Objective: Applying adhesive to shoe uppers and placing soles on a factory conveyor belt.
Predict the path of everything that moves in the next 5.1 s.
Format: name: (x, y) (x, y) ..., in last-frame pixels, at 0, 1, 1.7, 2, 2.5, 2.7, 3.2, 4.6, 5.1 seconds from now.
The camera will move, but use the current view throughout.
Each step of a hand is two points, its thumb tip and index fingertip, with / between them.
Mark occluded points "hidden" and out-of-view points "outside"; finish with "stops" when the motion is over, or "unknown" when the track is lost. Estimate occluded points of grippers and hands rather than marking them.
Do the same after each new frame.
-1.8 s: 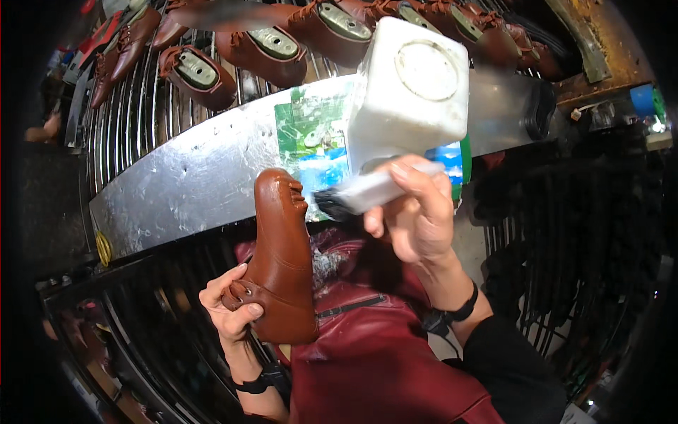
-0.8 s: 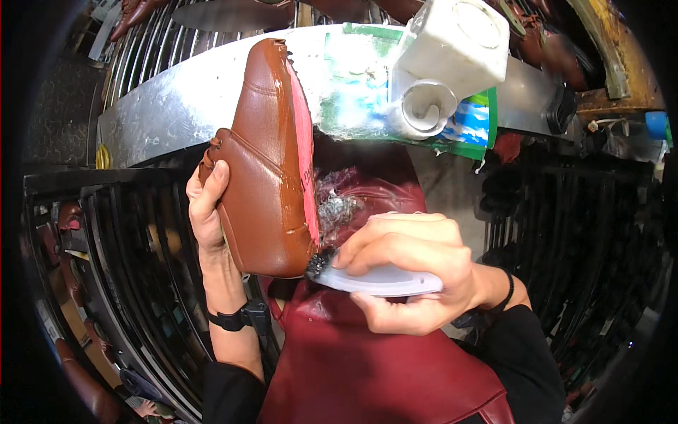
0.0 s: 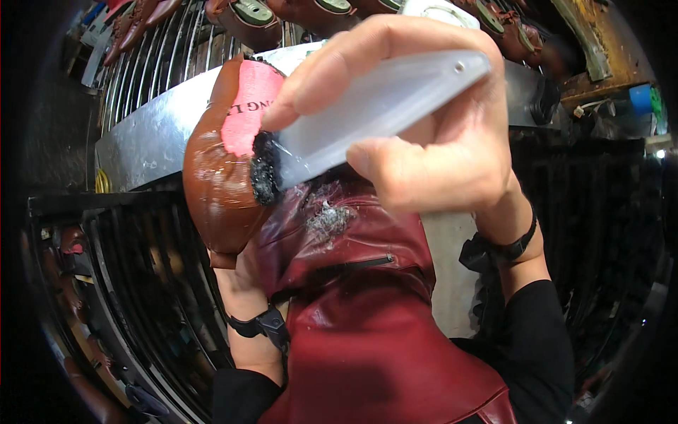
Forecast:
brown leather shoe upper: (233, 159) (181, 35) (214, 30) stops
brown leather shoe upper: hidden hidden hidden hidden (109, 314) (200, 195) (271, 193) (279, 193) (257, 144)
white-handled glue brush: (366, 117) (361, 120) (354, 143) (419, 149) (413, 129) (414, 130) (328, 154) (363, 236) (357, 110)
left hand: (200, 147)/(227, 129) (167, 32)/(158, 38) (44, 208)/(41, 194) unknown
right hand: (342, 154)/(308, 108) (373, 105)/(355, 120) (359, 132)/(349, 140) (425, 142)/(415, 143) (406, 127)/(412, 119) (410, 124)/(406, 125) (326, 153)/(322, 150) (350, 247)/(347, 234) (356, 153)/(327, 103)

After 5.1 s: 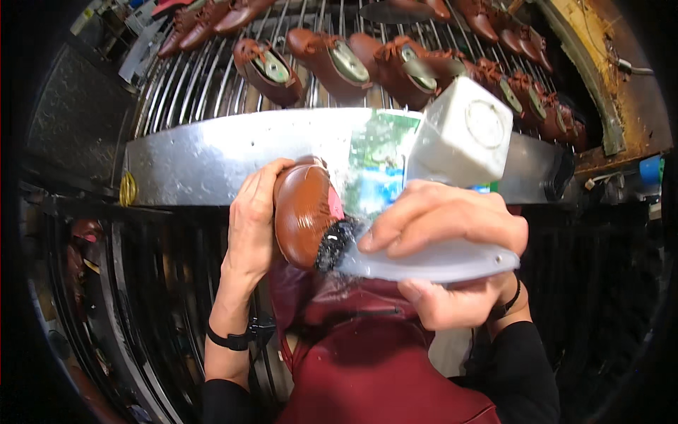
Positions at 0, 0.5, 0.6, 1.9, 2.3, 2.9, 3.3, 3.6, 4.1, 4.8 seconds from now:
brown leather shoe upper: (305, 212) (263, 143) (257, 163) (302, 226) (290, 219) (302, 223) (265, 229) (283, 228) (198, 94) (286, 57)
white-handled glue brush: (415, 255) (434, 205) (456, 210) (401, 292) (414, 306) (390, 157) (395, 272) (479, 248) (427, 199) hidden
left hand: (287, 201)/(291, 163) (272, 198)/(239, 143) (260, 214)/(234, 158) (280, 228)/(289, 203) (261, 220)/(283, 200) (278, 234)/(289, 205) (250, 304)/(213, 254) (268, 301)/(229, 253) (189, 71)/(176, 76) (518, 193)/(511, 168)
right hand: (408, 281)/(398, 250) (433, 201)/(432, 197) (456, 206)/(452, 203) (393, 294)/(395, 285) (403, 316)/(396, 298) (398, 149)/(386, 150) (405, 264)/(395, 268) (484, 252)/(481, 240) (433, 221)/(439, 198) (465, 250)/(470, 247)

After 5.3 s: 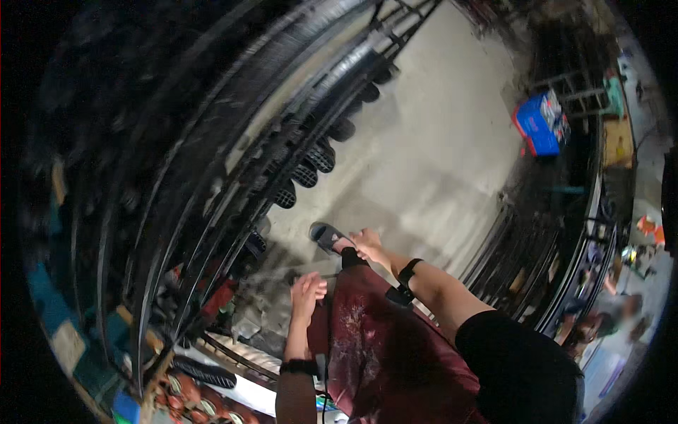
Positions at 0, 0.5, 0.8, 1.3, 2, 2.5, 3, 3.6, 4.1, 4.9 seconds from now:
stack of black rubber soles: hidden (283, 170) (294, 183) (320, 277) (274, 389) (266, 398) (256, 420) (256, 420) (256, 420) (269, 394)
stack of black rubber soles: hidden (299, 163) (309, 178) (359, 248) (219, 383) (200, 371) (198, 377) (198, 377) (205, 388) (211, 381)
left hand: (317, 276)/(315, 270) (300, 174)/(293, 172) (311, 191)/(300, 188) (323, 310)/(320, 293) (290, 401)/(288, 405) (283, 418)/(281, 419) (182, 386)/(188, 387) (198, 403)/(202, 398) outside (281, 399)/(287, 408)
right hand: (349, 235)/(353, 242) (314, 168)/(308, 166) (326, 181)/(318, 179) (374, 272)/(376, 267) (186, 378)/(183, 371) (218, 385)/(199, 361) (155, 366)/(149, 369) (199, 384)/(177, 362) (212, 405)/(197, 393) (238, 374)/(229, 353)

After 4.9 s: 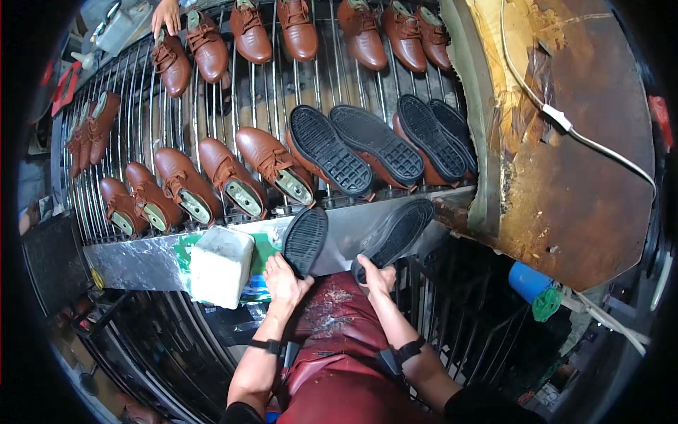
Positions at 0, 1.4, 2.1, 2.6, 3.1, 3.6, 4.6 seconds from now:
stack of black rubber soles: (304, 242) hidden hidden hidden hidden hidden (281, 151)
stack of black rubber soles: hidden hidden (392, 357) (394, 350) (391, 357) (370, 381) (270, 358)
stack of black rubber soles: hidden hidden (393, 364) (397, 364) (393, 369) (357, 385) (353, 343)
left hand: (307, 280)/(278, 256) (369, 364)/(371, 357) (373, 359)/(367, 354) (388, 350)/(387, 344) (390, 357)/(391, 350) (364, 374)/(365, 369) (270, 377)/(255, 351)
right hand: (362, 261)/(379, 265) (351, 365)/(347, 364) (364, 365)/(358, 363) (392, 359)/(389, 363) (388, 368)/(387, 366) (347, 387)/(346, 384) (372, 366)/(371, 345)

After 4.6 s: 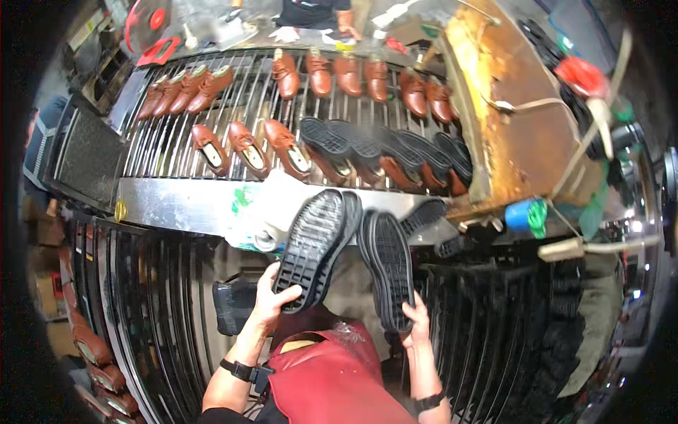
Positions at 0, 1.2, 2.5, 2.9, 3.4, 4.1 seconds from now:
brown leather shoe upper: hidden hidden (91, 336) (88, 345) (160, 224) (184, 220)
stack of black rubber soles: (318, 246) (246, 129) hidden hidden (252, 144) (252, 144)
stack of black rubber soles: (387, 268) (272, 119) hidden hidden (260, 164) (260, 164)
left hand: (301, 290)/(292, 264) (247, 142)/(242, 156) (149, 257)/(135, 255) (88, 338)/(87, 358) (147, 259)/(129, 254) (171, 225)/(172, 213)
right hand: (401, 304)/(399, 286) (282, 151)/(299, 125) (189, 205)/(182, 189) (242, 263)/(239, 259) (252, 232)/(253, 224) (265, 245)/(269, 245)

